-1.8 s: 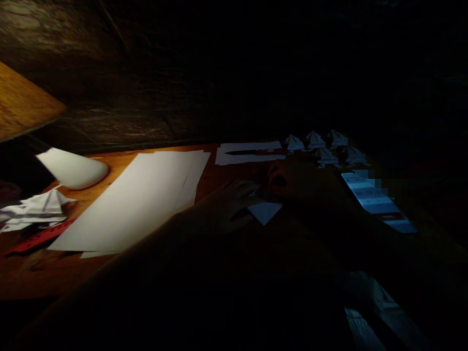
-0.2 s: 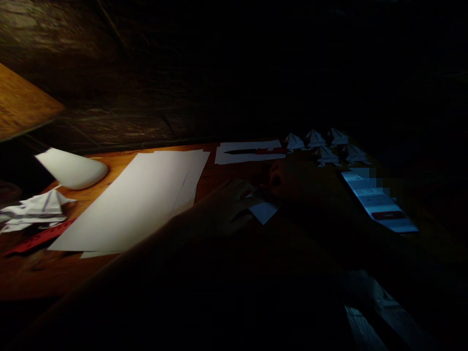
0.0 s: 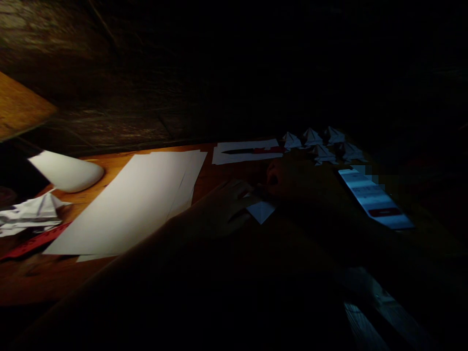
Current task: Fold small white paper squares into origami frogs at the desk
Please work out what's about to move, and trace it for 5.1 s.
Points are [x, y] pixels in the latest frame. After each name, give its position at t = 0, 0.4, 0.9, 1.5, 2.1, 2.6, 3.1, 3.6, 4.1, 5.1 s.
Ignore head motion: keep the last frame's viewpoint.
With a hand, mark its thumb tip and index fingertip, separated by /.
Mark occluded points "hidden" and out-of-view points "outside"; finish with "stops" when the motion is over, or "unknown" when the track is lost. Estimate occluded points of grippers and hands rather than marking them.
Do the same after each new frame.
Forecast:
right hand: [261, 188]/[270, 191] [261, 187]/[270, 189] [266, 188]/[268, 187] [265, 188]/[268, 188] [266, 186]/[268, 187] [270, 186]/[268, 186] [267, 188]/[272, 189] stops

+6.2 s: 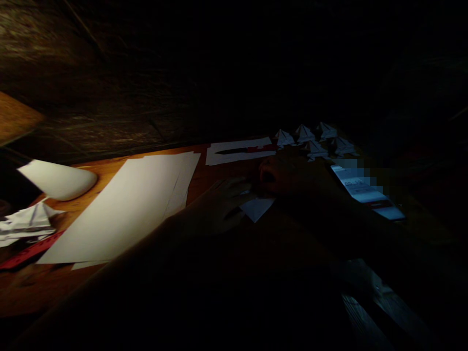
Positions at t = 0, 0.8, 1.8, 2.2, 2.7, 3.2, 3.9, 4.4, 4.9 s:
small folded white origami paper: [255, 206] [254, 204] [253, 205] [255, 205] [258, 205] [258, 209] [248, 210] stops
left hand: [242, 213]/[257, 196] [239, 211]/[261, 199] [239, 211]/[258, 197] [245, 215]/[257, 201] [247, 227]/[261, 203] [249, 231]/[260, 205] [236, 223]/[244, 210] [232, 212]/[242, 199] [232, 210]/[240, 199]
right hand: [263, 186]/[264, 185] [259, 191]/[260, 183] [262, 189]/[258, 183] [262, 190]/[260, 183] [261, 188]/[260, 183] [259, 190]/[254, 191] [259, 205]/[256, 207] [259, 206]/[262, 208] [259, 208]/[263, 209]

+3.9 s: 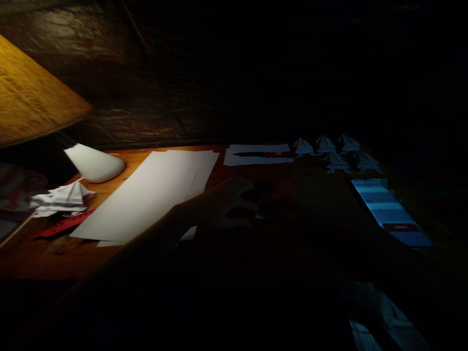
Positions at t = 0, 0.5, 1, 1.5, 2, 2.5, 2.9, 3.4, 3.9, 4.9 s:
small folded white origami paper: [261, 214] [260, 213] [260, 212] [261, 213] [264, 214] [265, 214] [268, 214] [270, 214] stops
left hand: [248, 225]/[257, 212] [245, 213]/[256, 201] [245, 211]/[255, 201] [245, 213]/[258, 201] [259, 213]/[258, 205] [258, 217]/[263, 209] [259, 216]/[260, 211] [260, 217]/[263, 209] stops
right hand: [273, 210]/[269, 212] [273, 211]/[275, 213] [273, 213]/[276, 214] [275, 209]/[278, 214] [278, 205]/[276, 206] [278, 205]/[273, 201] [280, 205]/[277, 207] [283, 203]/[277, 206] [284, 202]/[276, 200] [284, 193]/[277, 196]

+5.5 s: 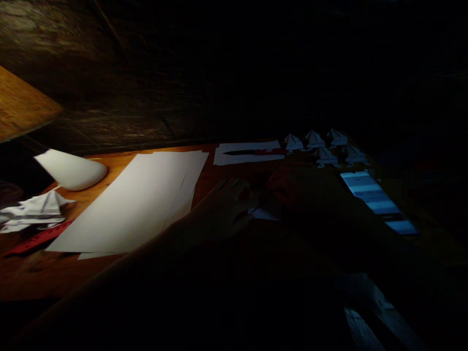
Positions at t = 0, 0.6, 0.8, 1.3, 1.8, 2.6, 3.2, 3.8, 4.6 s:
left hand: [251, 215]/[257, 205] [251, 214]/[262, 201] [250, 213]/[262, 197] [249, 214]/[262, 205] [248, 213]/[271, 199] stops
right hand: [275, 190]/[268, 192] [277, 186]/[273, 185] [277, 189]/[272, 184] [272, 189]/[273, 186] [272, 190]/[269, 189] [283, 198]/[276, 205] [279, 202]/[276, 205] [278, 201]/[277, 204] [277, 201]/[269, 197]

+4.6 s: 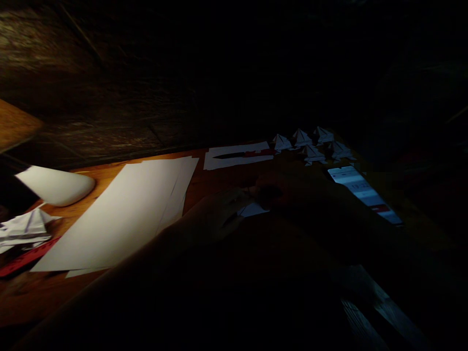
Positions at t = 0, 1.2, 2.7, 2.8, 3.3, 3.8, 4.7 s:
left hand: [241, 216]/[259, 201] [241, 217]/[255, 205] [241, 216]/[251, 209] [241, 216]/[250, 209] [241, 217]/[253, 207] [241, 217]/[249, 210] [244, 221]/[257, 204]
right hand: [268, 202]/[260, 198] [271, 198]/[266, 199] [272, 203]/[269, 206] [273, 206]/[270, 208] [276, 199]/[269, 200] [275, 203]/[273, 208] [268, 197]/[262, 200]

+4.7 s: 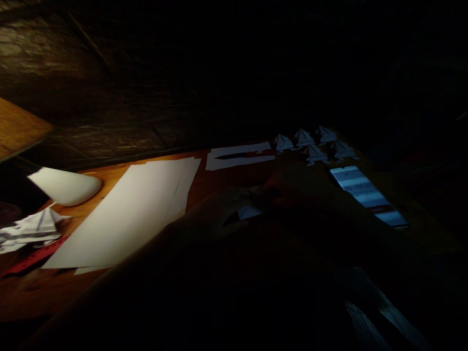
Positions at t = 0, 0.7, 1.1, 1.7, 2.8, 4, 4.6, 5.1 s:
left hand: [245, 222]/[259, 204] [241, 207]/[254, 206] [240, 209]/[248, 209] [239, 211]/[250, 207] [246, 218]/[260, 209] [247, 220]/[258, 205] [246, 221]/[262, 202] [247, 218]/[262, 207]

